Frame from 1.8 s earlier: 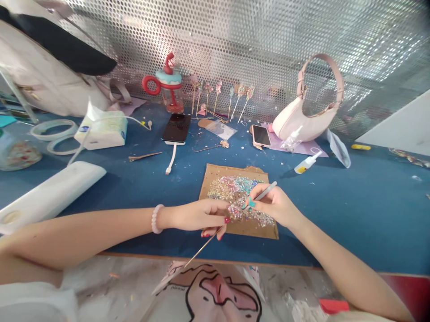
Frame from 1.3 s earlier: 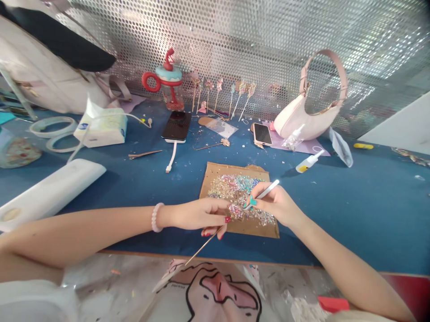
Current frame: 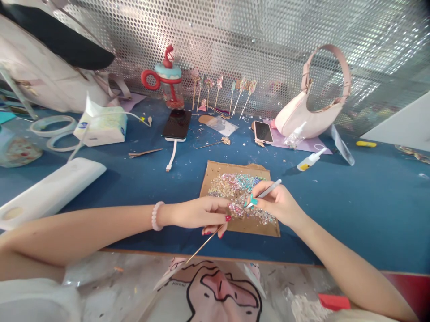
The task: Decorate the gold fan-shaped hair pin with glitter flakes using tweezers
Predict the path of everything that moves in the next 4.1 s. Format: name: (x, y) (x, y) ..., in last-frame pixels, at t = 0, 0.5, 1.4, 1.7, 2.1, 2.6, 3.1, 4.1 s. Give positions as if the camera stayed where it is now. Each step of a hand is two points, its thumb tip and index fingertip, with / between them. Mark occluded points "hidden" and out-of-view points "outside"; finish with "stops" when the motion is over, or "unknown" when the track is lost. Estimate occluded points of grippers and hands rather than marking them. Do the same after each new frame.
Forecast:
metal tweezers: (264, 194) (265, 193) (264, 193) (265, 193) (271, 186) (276, 205) stops
right hand: (251, 201)/(252, 200) (251, 201)/(253, 200) (251, 201)/(252, 200) (252, 200)/(253, 198) (257, 194)/(258, 191) (262, 209)/(262, 208) (260, 209)/(261, 209) (261, 203)/(260, 208)

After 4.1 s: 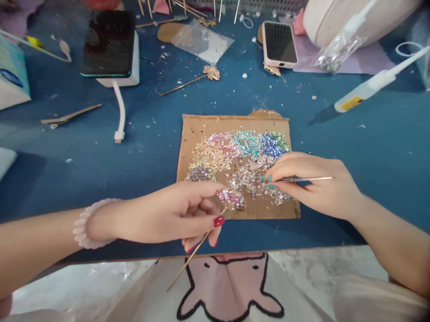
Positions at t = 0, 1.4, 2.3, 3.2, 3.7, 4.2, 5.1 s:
metal tweezers: (298, 180) (299, 180) (297, 190) (295, 189) (295, 191) (296, 193) (297, 208)
right hand: (274, 179)/(272, 185) (272, 182)/(271, 188) (271, 194)/(271, 197) (270, 192)/(269, 195) (271, 194)/(269, 199) (272, 195)/(271, 200) (268, 208)/(268, 215)

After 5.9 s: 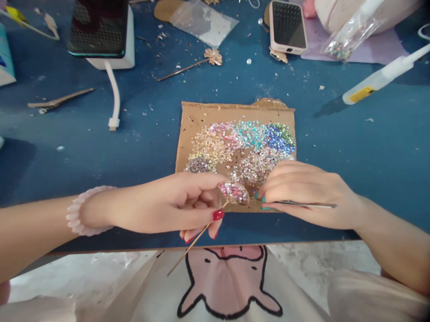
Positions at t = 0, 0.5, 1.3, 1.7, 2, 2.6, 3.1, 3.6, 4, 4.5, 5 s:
left hand: (220, 213)/(234, 213) (218, 211)/(229, 210) (219, 211)/(225, 213) (220, 211)/(231, 212) (222, 215)/(232, 211) (221, 210)/(229, 215) (223, 209)/(229, 214) (223, 212)/(222, 214) (223, 212)/(227, 215) (224, 210)/(226, 213) (224, 211)/(215, 212)

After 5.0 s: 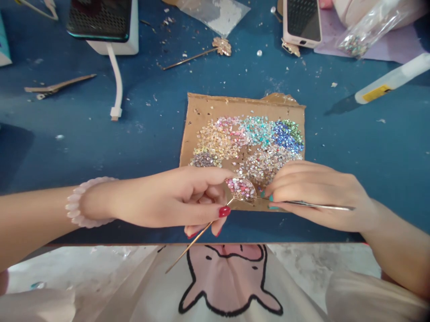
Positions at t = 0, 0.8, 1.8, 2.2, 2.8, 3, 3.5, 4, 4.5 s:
metal tweezers: (308, 204) (308, 205) (313, 193) (309, 198) (308, 202) (307, 202) (308, 206) stops
left hand: (231, 209)/(221, 209) (230, 210)/(226, 212) (231, 210)/(234, 208) (231, 210)/(221, 210) stops
right hand: (276, 204)/(274, 206) (278, 204)/(273, 209) (283, 193)/(280, 197) (278, 200)/(275, 202) (278, 204)/(275, 207) (276, 202)/(273, 205) (277, 208)/(275, 212) stops

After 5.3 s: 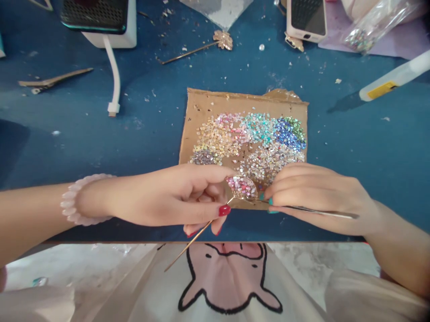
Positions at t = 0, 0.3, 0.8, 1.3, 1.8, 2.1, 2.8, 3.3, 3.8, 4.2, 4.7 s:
gold fan-shaped hair pin: (241, 188) (241, 188) (241, 188) (240, 192) (240, 192) (241, 193) (240, 194) (240, 195) (242, 198) stops
metal tweezers: (308, 209) (308, 210) (308, 210) (335, 211) (340, 215) (335, 220) (333, 226) (335, 208) (319, 178) stops
left hand: (229, 209)/(229, 209) (229, 207)/(224, 209) (229, 208)/(229, 209) (232, 207)/(223, 212) (233, 212)/(232, 213) (235, 209)/(231, 210) (231, 211)/(236, 213) (227, 215)/(232, 217) (223, 216)/(242, 218) (223, 220)/(237, 219) (222, 220)/(241, 218)
right hand: (278, 208)/(273, 212) (277, 210)/(272, 213) (278, 211)/(272, 215) (291, 214)/(289, 217) (291, 207)/(288, 213) (281, 209)/(285, 218) (285, 216)/(280, 219) (283, 207)/(285, 210) (280, 193)/(283, 191) stops

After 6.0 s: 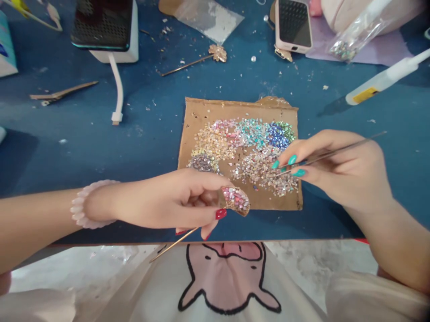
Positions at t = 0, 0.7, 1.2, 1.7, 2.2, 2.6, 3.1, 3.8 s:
gold fan-shaped hair pin: (234, 199) (233, 208) stops
metal tweezers: (325, 156) (300, 178) (299, 186) (300, 189) (303, 189) (305, 185) stops
left hand: (218, 212)/(242, 214) (218, 220)/(240, 227) (219, 221)/(239, 227) (219, 222)/(238, 229) (218, 220)/(240, 227) (217, 219)/(241, 228) (220, 222)/(238, 229) (219, 221)/(236, 228)
right hand: (289, 172)/(295, 165) (272, 185)/(271, 185) (272, 193)/(270, 193) (273, 193)/(271, 194) (276, 193)/(273, 196) (276, 189)/(274, 194) (278, 184)/(275, 188) (277, 183)/(276, 188)

